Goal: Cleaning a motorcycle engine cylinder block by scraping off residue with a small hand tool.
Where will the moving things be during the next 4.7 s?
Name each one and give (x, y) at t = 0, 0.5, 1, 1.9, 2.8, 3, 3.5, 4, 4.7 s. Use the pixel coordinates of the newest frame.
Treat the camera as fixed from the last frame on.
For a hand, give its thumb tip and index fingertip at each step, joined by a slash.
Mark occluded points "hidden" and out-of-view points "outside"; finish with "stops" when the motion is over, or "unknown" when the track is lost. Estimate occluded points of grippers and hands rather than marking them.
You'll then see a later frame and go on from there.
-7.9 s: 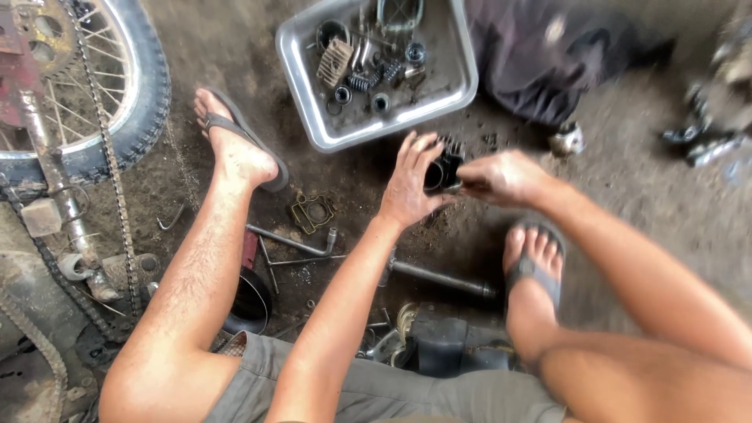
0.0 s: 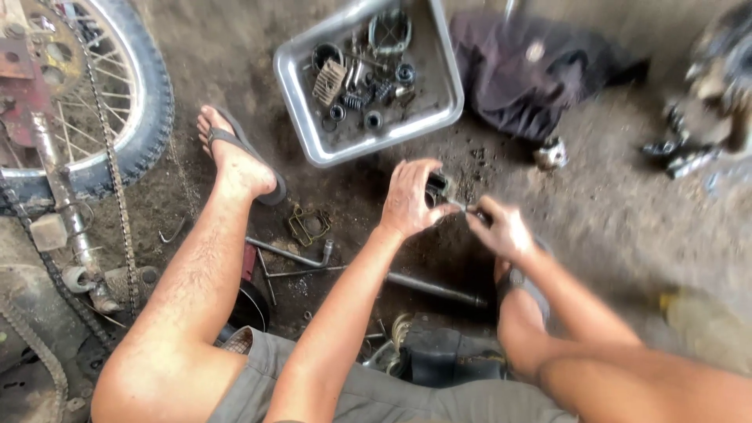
small scraper knife: (468, 209) (470, 202) (469, 199) (491, 191) (471, 207) (471, 206) (489, 195) (468, 211) (469, 196)
right hand: (465, 222)/(473, 215) (471, 218)/(477, 211) (473, 213)/(475, 205) (486, 203)/(493, 197) (474, 223)/(474, 212) (476, 222)/(474, 207) (494, 204)/(504, 207) (472, 218)/(478, 220) (469, 205)/(471, 198)

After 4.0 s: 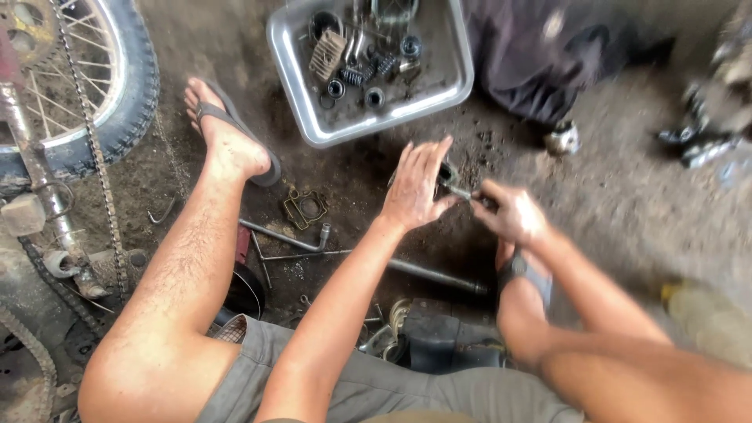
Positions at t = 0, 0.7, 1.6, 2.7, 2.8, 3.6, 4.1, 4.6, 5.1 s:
finned engine cylinder block: (442, 177) (429, 175) (431, 169) (422, 164) (423, 165) (424, 166) (423, 167) (422, 165) (429, 169)
small scraper knife: (471, 196) (474, 180) (465, 185) (457, 188) (458, 189) (458, 194) (458, 187) (461, 167) (481, 179)
left hand: (183, 79)/(178, 107) (183, 73)/(179, 88) (190, 72)/(183, 92) (188, 71)/(183, 94) (188, 72)/(182, 95) (186, 77)/(182, 96) (183, 69)/(180, 93) (184, 74)/(179, 96) (338, 185)/(330, 172)
right hand: (476, 204)/(482, 205) (473, 189)/(475, 183) (468, 198)/(467, 195) (451, 207)/(451, 186) (454, 205)/(452, 184) (458, 210)/(453, 190) (458, 198)/(454, 183) (469, 184)/(467, 177) (491, 187)/(491, 179)

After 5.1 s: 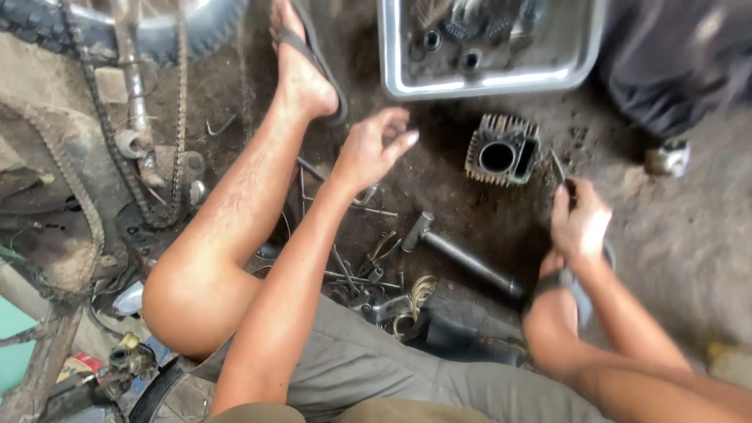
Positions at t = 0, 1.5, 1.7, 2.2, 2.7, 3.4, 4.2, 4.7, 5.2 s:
finned engine cylinder block: (503, 152) (500, 145) (500, 143) (501, 150) (504, 150) (503, 150) (493, 159) (507, 177) (505, 157)
small scraper knife: (562, 176) (579, 173) stops
pliers with teal handles: (380, 253) (549, 218) (544, 212) (503, 210) (511, 207) (506, 215) (529, 216) (533, 229) (529, 215)
left hand: (414, 139)/(408, 124) (510, 178)/(510, 173) (513, 185)/(509, 183) (496, 189)/(510, 125) (495, 185)/(511, 114) (494, 185)/(508, 114) (508, 189)/(481, 124) (524, 222)/(494, 144) (510, 190)/(499, 132)
right hand: (565, 189)/(568, 181) (531, 238)/(530, 233) (526, 240)/(532, 231) (506, 226)/(508, 227) (522, 213)/(520, 226) (517, 220)/(517, 232) (526, 237)/(532, 248) (532, 255)/(559, 233) (531, 237)/(548, 235)

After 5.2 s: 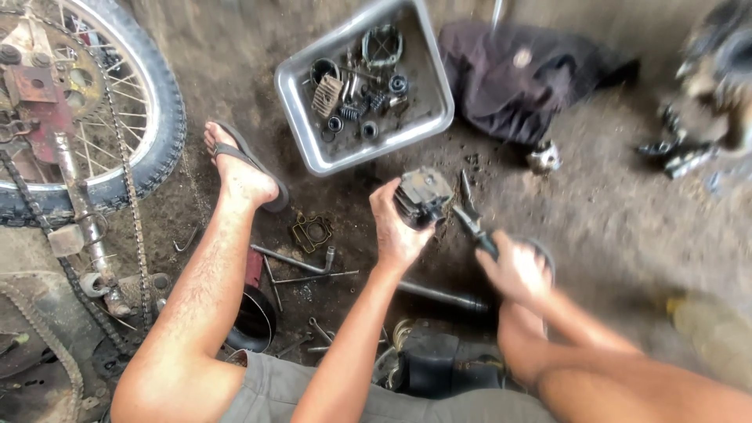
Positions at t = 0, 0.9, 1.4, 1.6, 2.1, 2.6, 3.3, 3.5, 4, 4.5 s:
finned engine cylinder block: (423, 197) (426, 200) (426, 199) (415, 195) (441, 191) stops
pliers with teal handles: (479, 236) (470, 241) (470, 238) (482, 241) (478, 228) (479, 232) (482, 233) (499, 238) (484, 239) (483, 235)
left hand: (432, 224)/(399, 182) (434, 230)/(402, 187) (434, 226)/(405, 184) (431, 221)/(393, 179) (447, 217)/(426, 173) (452, 211)/(435, 173) stops
right hand: (475, 257)/(491, 250) (465, 257)/(477, 243) (465, 258)/(476, 247) (478, 261)/(491, 249) (489, 259)/(496, 244) (486, 261)/(495, 247) (487, 262)/(498, 253) (499, 259)/(511, 252) (490, 244)/(479, 247) (490, 239)/(492, 245)

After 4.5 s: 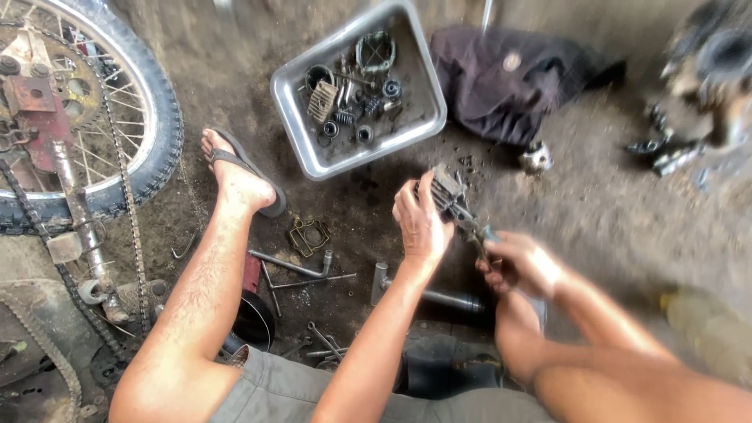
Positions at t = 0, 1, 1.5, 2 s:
finned engine cylinder block: (442, 193) (412, 208) (429, 221) (393, 220)
pliers with teal handles: (478, 235) (523, 210) (522, 219) (522, 219)
left hand: (448, 211)/(430, 174) (423, 232)/(393, 180) (443, 233)/(407, 195) (396, 232)/(376, 195)
right hand: (485, 239)/(488, 245) (518, 233)/(539, 228) (450, 264)/(453, 201) (469, 239)/(472, 211)

